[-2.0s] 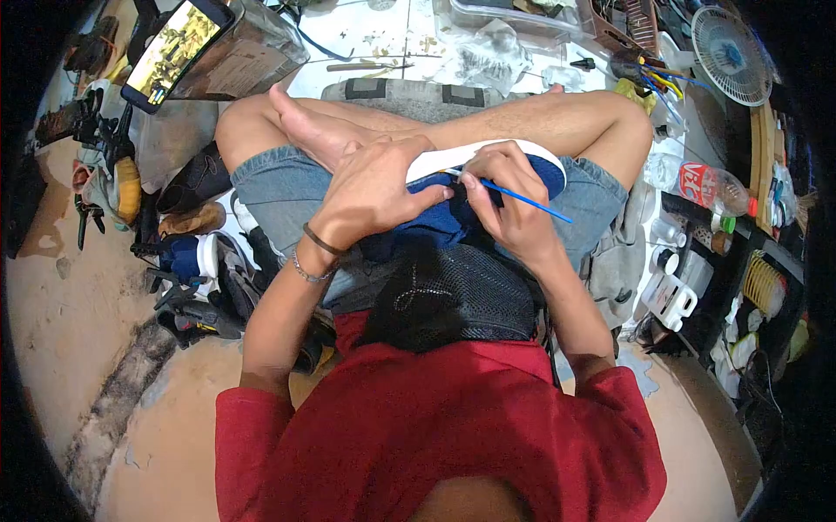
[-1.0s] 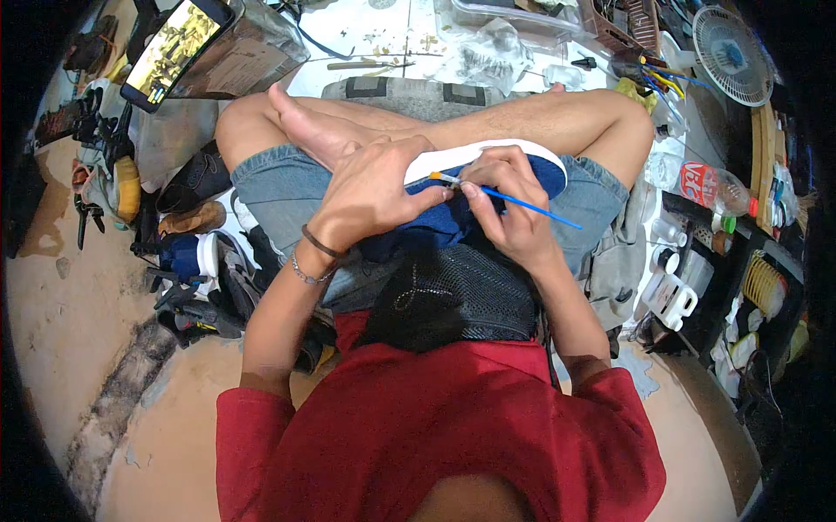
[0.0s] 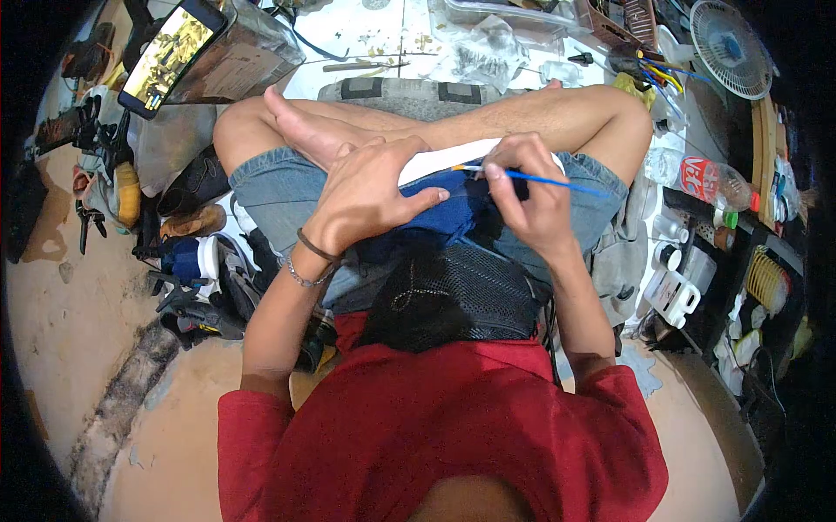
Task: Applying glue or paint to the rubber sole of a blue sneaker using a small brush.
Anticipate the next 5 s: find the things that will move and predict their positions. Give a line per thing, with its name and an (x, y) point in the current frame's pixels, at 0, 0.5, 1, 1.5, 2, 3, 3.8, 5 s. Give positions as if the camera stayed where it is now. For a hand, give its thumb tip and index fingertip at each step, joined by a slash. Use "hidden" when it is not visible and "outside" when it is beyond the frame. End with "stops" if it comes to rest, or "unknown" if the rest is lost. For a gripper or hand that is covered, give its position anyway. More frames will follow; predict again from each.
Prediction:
blue sneaker with white sole: (447, 200) (445, 198) (439, 193) (451, 179) (447, 170) stops
small blue paintbrush: (529, 177) (575, 135) (562, 129) (556, 125) (575, 146) hidden (432, 10) (432, 10)
wooden-handled palette knife: (362, 65) (362, 65) (362, 65) (362, 65) (362, 65) (355, 66) outside outside
left hand: (439, 195)/(425, 157) (467, 180)/(440, 155) (463, 172)/(432, 150) (494, 156)/(495, 101) (497, 151)/(472, 138) (238, 104)/(265, 123) (253, 102)/(270, 129) outside
right hand: (487, 170)/(496, 168) (559, 120)/(553, 120) (542, 119)/(538, 119) (555, 114)/(547, 121) (556, 129)/(552, 145) (372, 66)/(378, 58) outside outside

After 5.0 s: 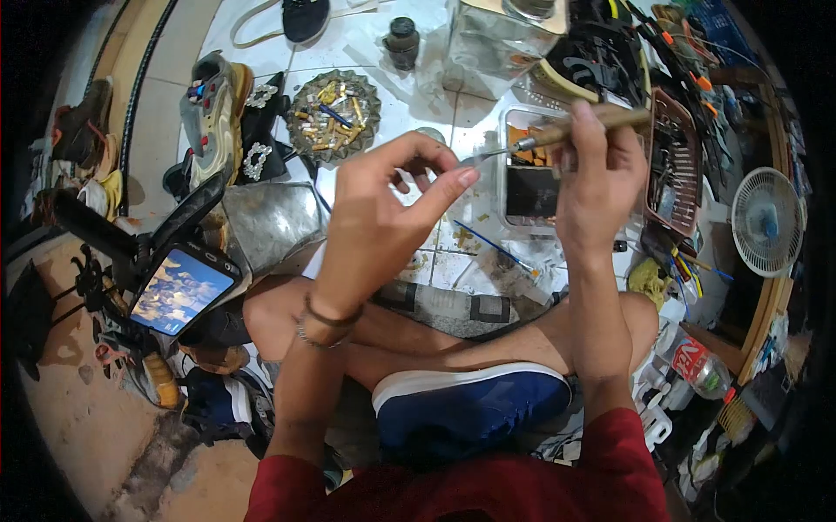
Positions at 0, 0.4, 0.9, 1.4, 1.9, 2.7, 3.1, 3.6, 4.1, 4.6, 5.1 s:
wooden-handled palette knife: (555, 133) (557, 157) (614, 127) (455, 139) (453, 141) (458, 133) (500, 112) (544, 117) (578, 145) (563, 179) (529, 188)
left hand: (467, 181)/(453, 169) (481, 181)/(478, 179) (555, 301)/(520, 285) (559, 309)/(544, 292) (557, 321)/(541, 295) (555, 312)/(538, 290) (549, 310)/(527, 291) (529, 341)/(508, 326) (512, 331)/(490, 307) (441, 170)/(466, 170) (436, 166)/(435, 191)
right hand: (575, 109)/(572, 111) (587, 139)/(565, 140) (617, 124)/(607, 112) (444, 155)/(460, 140) (441, 159)/(458, 142) (442, 150)/(465, 140) (495, 106)/(502, 111) (569, 104)/(547, 109) (625, 144)/(585, 119) (588, 178)/(552, 161) (533, 185)/(512, 177)

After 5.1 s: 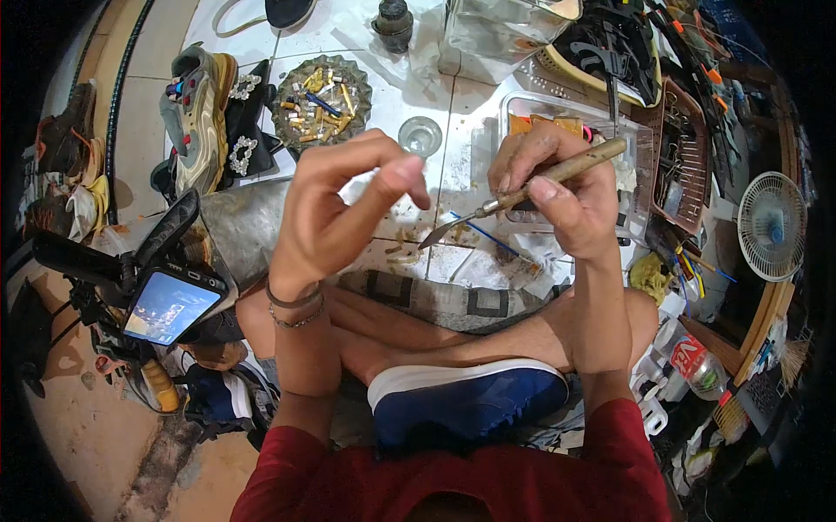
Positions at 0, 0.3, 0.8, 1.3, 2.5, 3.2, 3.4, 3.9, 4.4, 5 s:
blue sneaker with white sole: (465, 403) (465, 403) (465, 403) (465, 403) (465, 403) (457, 404) (466, 420) (467, 430) (459, 421) (459, 421)
wooden-handled palette knife: (522, 194) (581, 193) (481, 124) (444, 130) (469, 110) (499, 132) (666, 314) (578, 372) (569, 373) (566, 374)
left hand: (418, 167)/(419, 193) (461, 219)/(451, 234) (461, 290)/(428, 301) (446, 315)/(441, 306) (447, 320)/(429, 318) (454, 367)/(457, 349) (470, 400)/(467, 367) (471, 408)/(479, 372) (456, 401)/(455, 375) (386, 319)/(363, 331)
right hand: (528, 188)/(504, 177) (618, 144)/(584, 162) (463, 131)/(481, 119) (427, 145)/(444, 129) (455, 108)/(470, 105) (525, 95)/(526, 109) (642, 301)/(631, 285) (586, 378)/(580, 363) (574, 376)/(571, 360) (571, 374)/(566, 360)

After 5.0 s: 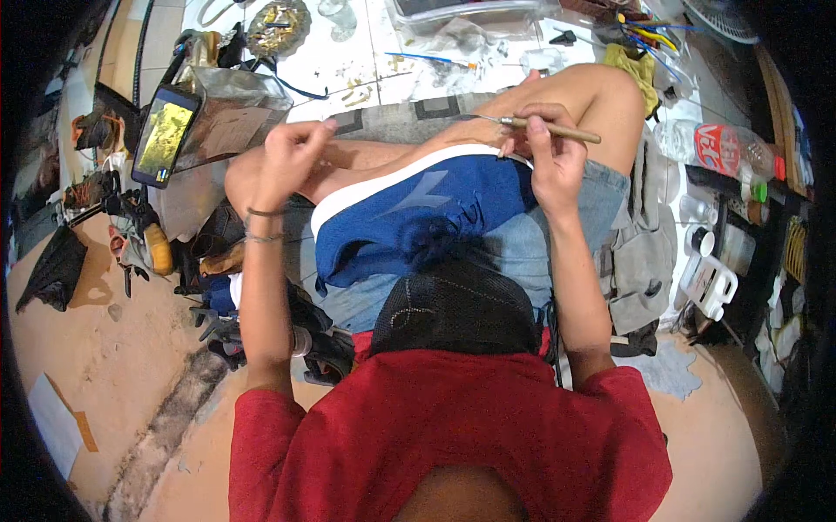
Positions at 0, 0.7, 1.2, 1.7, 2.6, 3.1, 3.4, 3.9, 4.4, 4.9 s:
blue sneaker with white sole: (423, 211) (431, 223) (427, 227) (422, 228) (417, 231) (416, 233) (416, 232) (415, 231) (420, 233) (431, 226)
wooden-handled palette knife: (529, 124) (539, 138) (521, 162) (514, 161) (505, 210) (521, 196) (516, 202) (509, 203) (517, 198) (547, 88)
left hand: (329, 121)/(319, 148) (448, 205)/(445, 181) (448, 199)/(440, 172) (451, 198)/(443, 174) (444, 217)/(431, 188) (445, 217)/(432, 189) (444, 217)/(433, 189) (445, 217)/(430, 189) (447, 220)/(435, 189) (445, 220)/(442, 185)
right hand: (530, 116)/(522, 111) (543, 136)/(528, 126) (492, 160)/(501, 158) (481, 158)/(489, 160) (481, 210)/(481, 201) (496, 192)/(507, 190) (489, 198)/(501, 195) (481, 200)/(491, 196) (489, 194)/(499, 192) (495, 85)/(506, 90)

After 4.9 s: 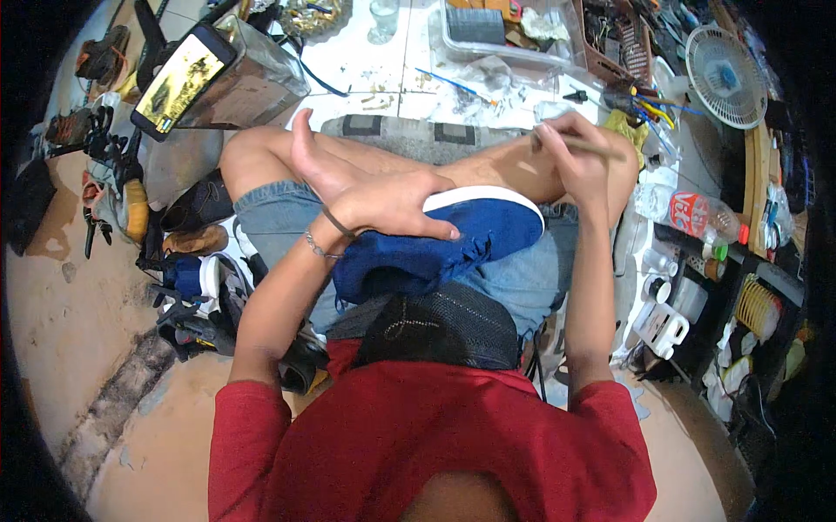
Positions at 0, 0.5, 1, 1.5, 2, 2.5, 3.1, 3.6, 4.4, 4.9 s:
blue sneaker with white sole: (441, 243) (449, 238) (445, 225) (439, 199) (439, 190) (440, 193) (440, 195) (441, 194) (455, 215) (443, 200)
small blue paintbrush: (457, 86) (456, 84) outside outside outside outside outside outside outside outside
wooden-handled palette knife: (568, 142) (333, 66) stops
left hand: (455, 240)/(450, 206) (464, 232)/(459, 199) (452, 214)/(467, 190) (443, 193)/(459, 178) (444, 184)/(450, 181) (444, 189)/(450, 184) (443, 189)/(452, 185) (442, 189)/(451, 183) (460, 193)/(477, 182) (462, 176)/(471, 156)
right hand: (529, 130)/(533, 135) (470, 95)/(471, 84) outside (395, 6)/outside (395, 14)/(405, 6) (393, 13)/(405, 5) (395, 14)/(406, 5) outside outside outside

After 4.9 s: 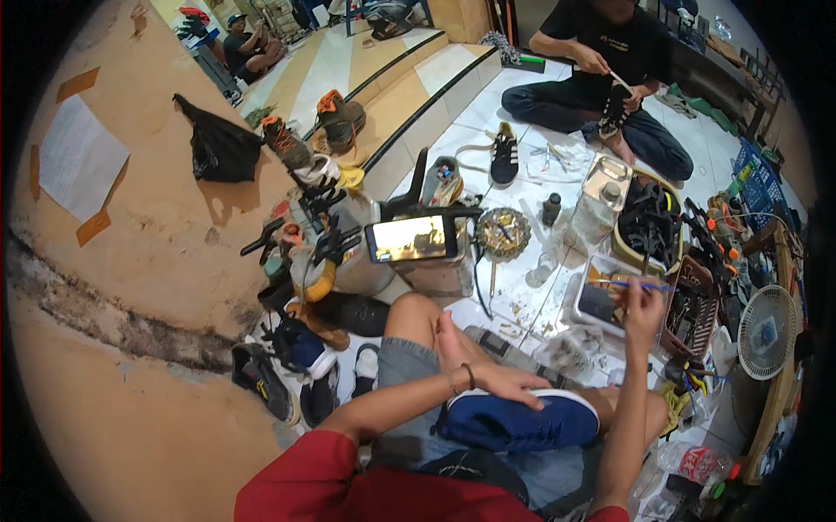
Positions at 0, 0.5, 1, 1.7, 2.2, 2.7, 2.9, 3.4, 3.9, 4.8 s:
blue sneaker with white sole: (520, 420) (516, 437) (516, 444) (511, 445) stops
small blue paintbrush: (631, 284) (642, 419) (607, 446) (570, 456) (560, 456) (558, 459) (562, 459) (560, 462) (566, 449) (577, 440)
left hand: (541, 410)/(551, 398) (548, 432)/(548, 417) (543, 431)/(541, 415) (537, 431)/(534, 417) (537, 430)/(535, 416) stops
right hand: (637, 282)/(633, 284) (647, 420)/(641, 413) (599, 435)/(595, 425) (549, 440)/(555, 437) (543, 437)/(550, 431) (546, 437)/(551, 433) (551, 438)/(555, 435) (548, 443)/(553, 437) (547, 437)/(552, 432) (553, 429)/(556, 426)

